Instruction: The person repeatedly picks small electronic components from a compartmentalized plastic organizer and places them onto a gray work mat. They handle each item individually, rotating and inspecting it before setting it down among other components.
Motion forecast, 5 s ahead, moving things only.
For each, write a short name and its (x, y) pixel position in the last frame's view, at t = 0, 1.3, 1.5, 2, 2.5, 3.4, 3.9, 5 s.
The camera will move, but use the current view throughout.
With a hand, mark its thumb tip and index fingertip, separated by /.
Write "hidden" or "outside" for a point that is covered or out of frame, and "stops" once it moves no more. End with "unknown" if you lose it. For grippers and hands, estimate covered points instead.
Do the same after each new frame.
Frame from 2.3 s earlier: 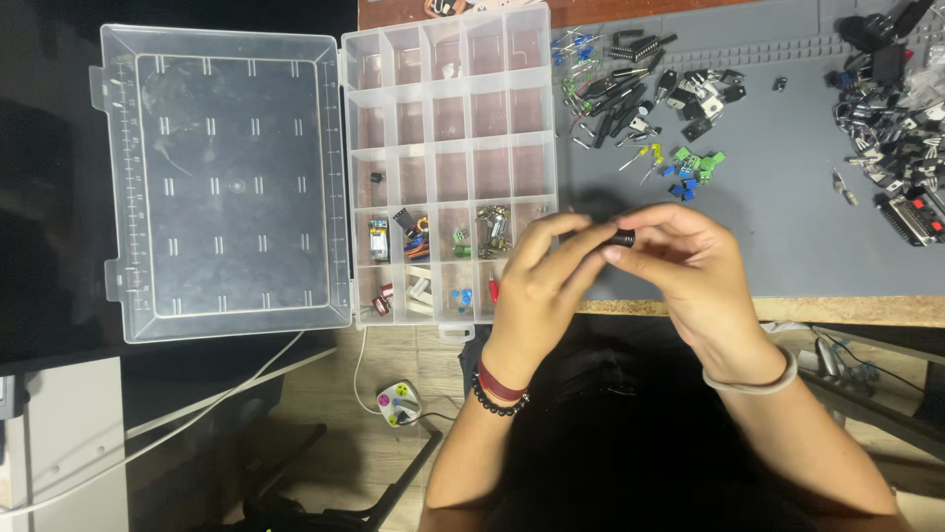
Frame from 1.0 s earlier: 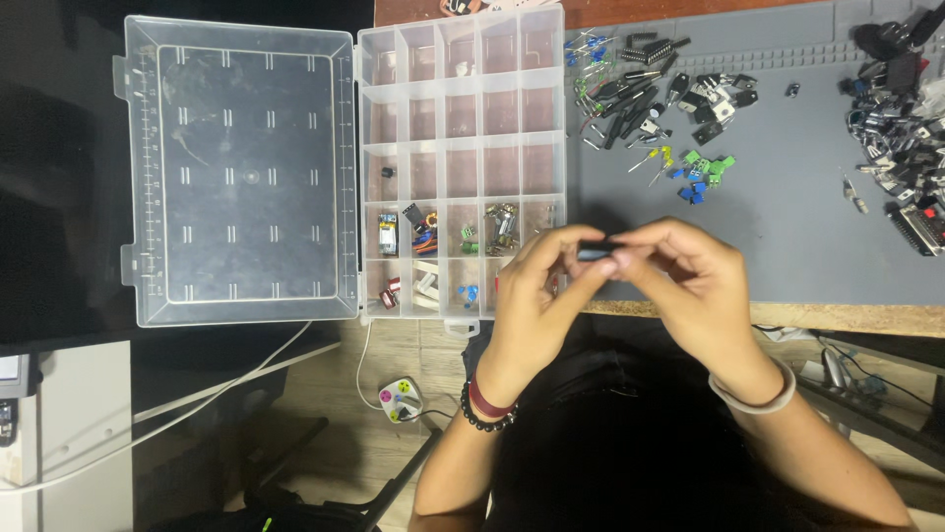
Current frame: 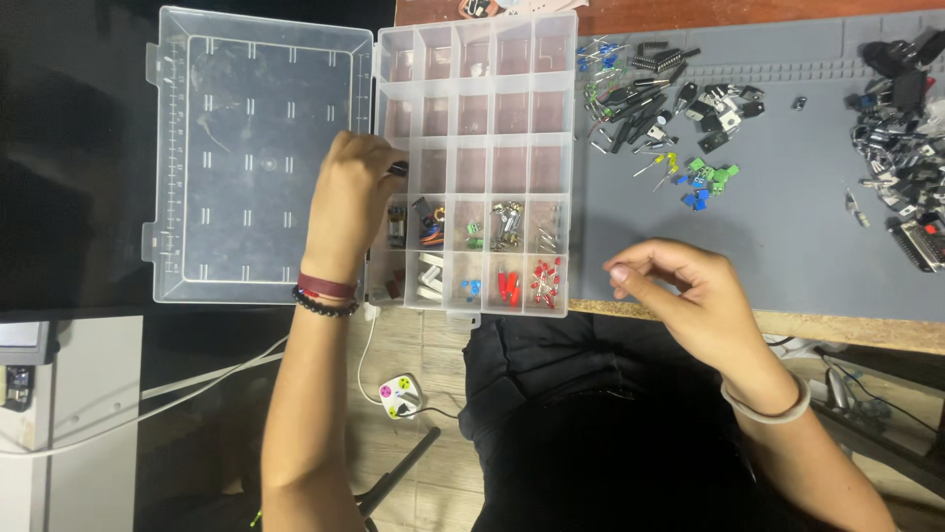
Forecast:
small black capacitor with silver top: (664, 117) (664, 117) (664, 117) (661, 124) (661, 207) (653, 238) (653, 241) (654, 247)
left hand: (399, 182)/(401, 160) (445, 216)/(447, 196) (488, 248)/(498, 234) (561, 284)/(574, 279) (618, 259)/(625, 233) (644, 244)/(645, 237) (640, 245)/(647, 251) (634, 259)/(651, 251)
right hand: (617, 273)/(607, 271) (661, 158)/(676, 128) (652, 148)/(680, 115) (671, 128)/(670, 117) (659, 218)/(668, 200) (655, 250)/(653, 244) (653, 252)/(656, 250) (658, 263)/(646, 238)

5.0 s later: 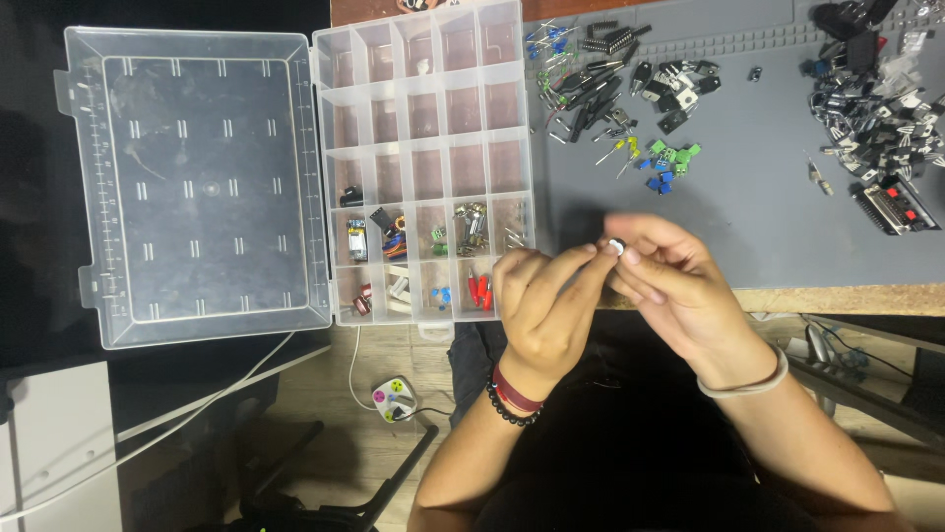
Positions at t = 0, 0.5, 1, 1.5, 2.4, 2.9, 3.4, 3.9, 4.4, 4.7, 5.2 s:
left hand: (596, 261)/(612, 251) (592, 244)/(598, 223) (601, 254)/(607, 257) (608, 258)/(609, 246) (609, 274)/(607, 248) (593, 273)/(606, 244) (596, 268)/(603, 242) (591, 263)/(593, 240) (603, 268)/(602, 257) (591, 259)/(593, 257) (592, 258)/(592, 253)
right hand: (625, 255)/(610, 230) (599, 245)/(602, 232) (605, 256)/(605, 235) (612, 250)/(613, 239) (618, 265)/(620, 262) (623, 262)/(618, 257) (614, 261)/(606, 247) (612, 258)/(603, 239) (626, 246)/(603, 257) (611, 246)/(599, 260) (605, 259)/(601, 240)

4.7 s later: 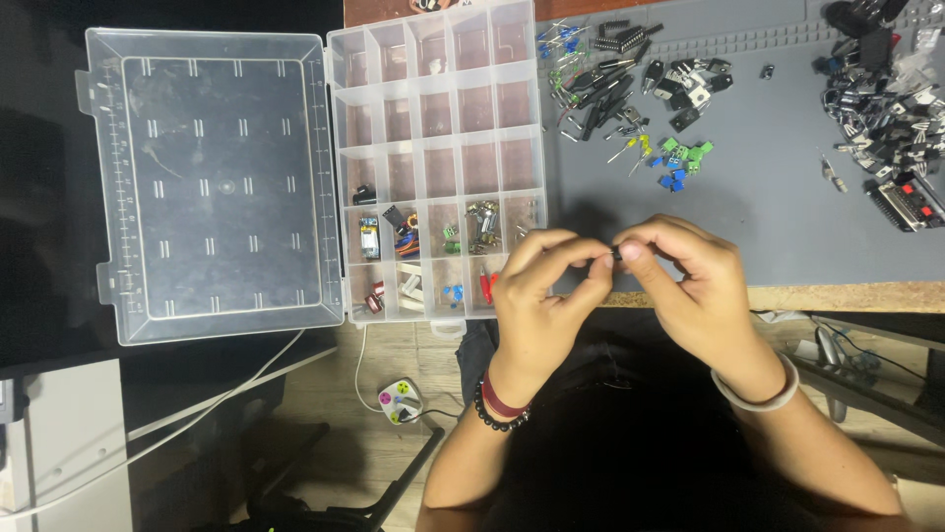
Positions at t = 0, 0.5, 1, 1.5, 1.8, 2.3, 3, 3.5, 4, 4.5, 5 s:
small black capacitor with silver top: (617, 254) (618, 253) (619, 248) (616, 248) (619, 248) (623, 251) (615, 246) (608, 246) (613, 256) (610, 232) (618, 242)
left hand: (605, 253)/(607, 250) (606, 252)/(606, 246) (609, 249)/(610, 241) (603, 247)/(605, 250) (610, 253)/(609, 253) (624, 256)/(612, 255) (605, 243)/(595, 248) (594, 239)/(610, 236) (602, 252)/(611, 235) (597, 234)/(615, 240) (625, 253)/(625, 225)
right hand: (625, 240)/(613, 255) (619, 253)/(615, 234) (625, 244)/(621, 241) (621, 248)/(622, 233) (615, 251)/(618, 233) (641, 231)/(625, 262) (620, 244)/(600, 265) (605, 244)/(616, 224) (612, 250)/(619, 242) (616, 232)/(611, 213) (633, 220)/(614, 271)

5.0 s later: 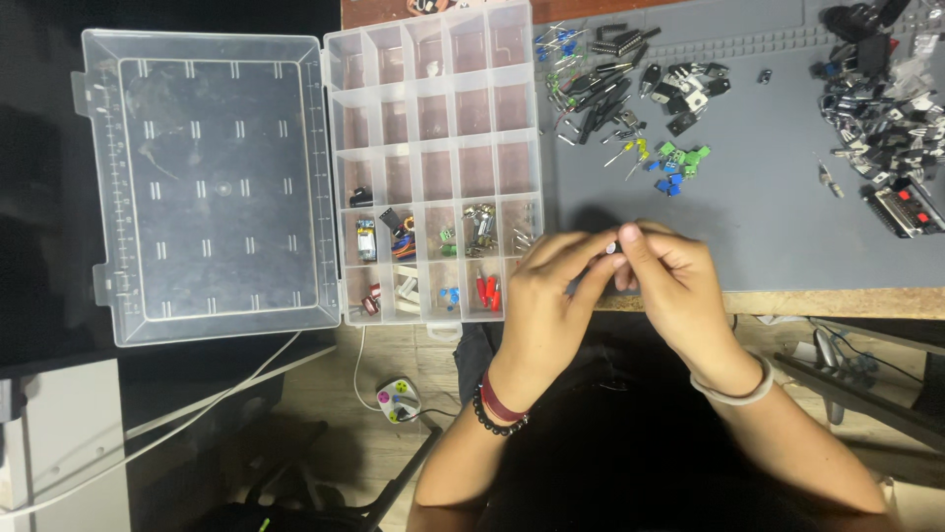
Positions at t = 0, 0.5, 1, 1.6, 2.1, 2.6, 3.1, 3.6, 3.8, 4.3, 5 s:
small black capacitor with silver top: (613, 247) (360, 196) (361, 188) stops
yellow LED with wire legs: (629, 146) (629, 146) (629, 146) (629, 146) (624, 152) (635, 215) (619, 228) (581, 236) (582, 237) (591, 259) (606, 266)
left hand: (620, 258)/(620, 230) (368, 204)/(371, 187) (349, 192)/(369, 181) (419, 230)/(403, 191) (571, 279)/(579, 261) (599, 261)/(597, 228) (604, 258)/(613, 219) (581, 248)/(590, 237) (584, 250)/(590, 241) (586, 262)/(592, 255) (591, 268)/(603, 264)
right hand: (629, 224)/(610, 275) (637, 229)/(617, 264) (635, 233)/(619, 267) (650, 179)/(650, 175) (629, 157)/(620, 149) (653, 211)/(645, 216) (641, 220)/(633, 232) (601, 233)/(597, 222) (601, 239)/(593, 231) (604, 265)/(606, 253) (617, 268)/(614, 260)

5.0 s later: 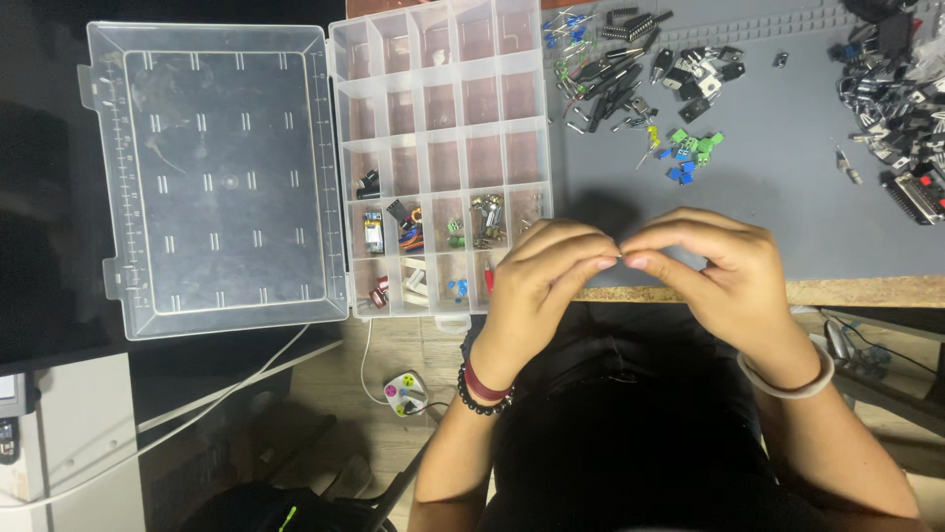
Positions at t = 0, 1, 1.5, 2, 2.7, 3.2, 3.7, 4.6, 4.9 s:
right hand: (630, 258)/(626, 250) (626, 246)/(626, 240) (634, 234)/(626, 232) (618, 242)/(619, 238) (618, 255)/(616, 257) (623, 251)/(623, 269) (622, 259)/(617, 259) stops

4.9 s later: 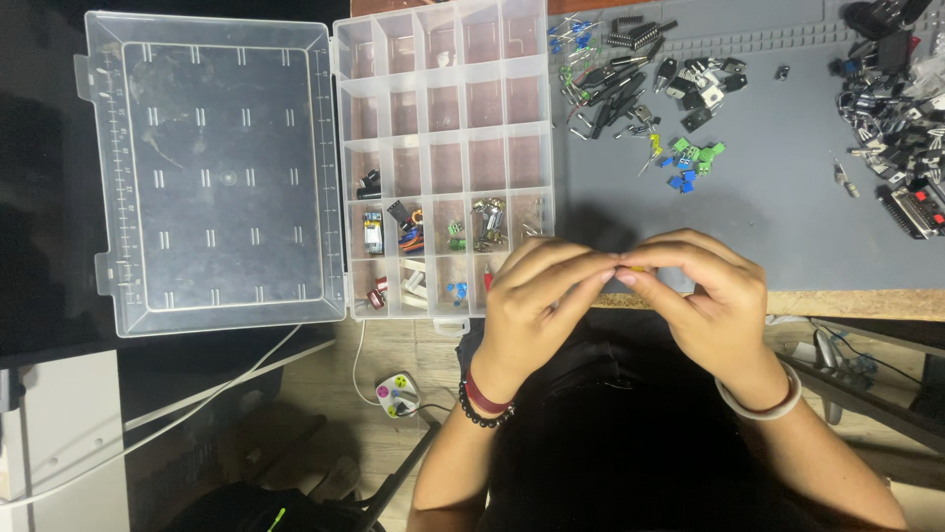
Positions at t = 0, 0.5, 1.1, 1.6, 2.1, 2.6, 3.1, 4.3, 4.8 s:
yellow LED with wire legs: (622, 265) (640, 272) (633, 274) (620, 268) (622, 264) (624, 262) (623, 274) stops
right hand: (621, 266)/(621, 260) (627, 276)/(633, 262) (635, 274)/(637, 274) (629, 276)/(631, 265) (632, 268)/(630, 263) (627, 263)/(626, 263) (628, 271)/(622, 283) (629, 277)/(628, 272) (628, 278)/(630, 265)

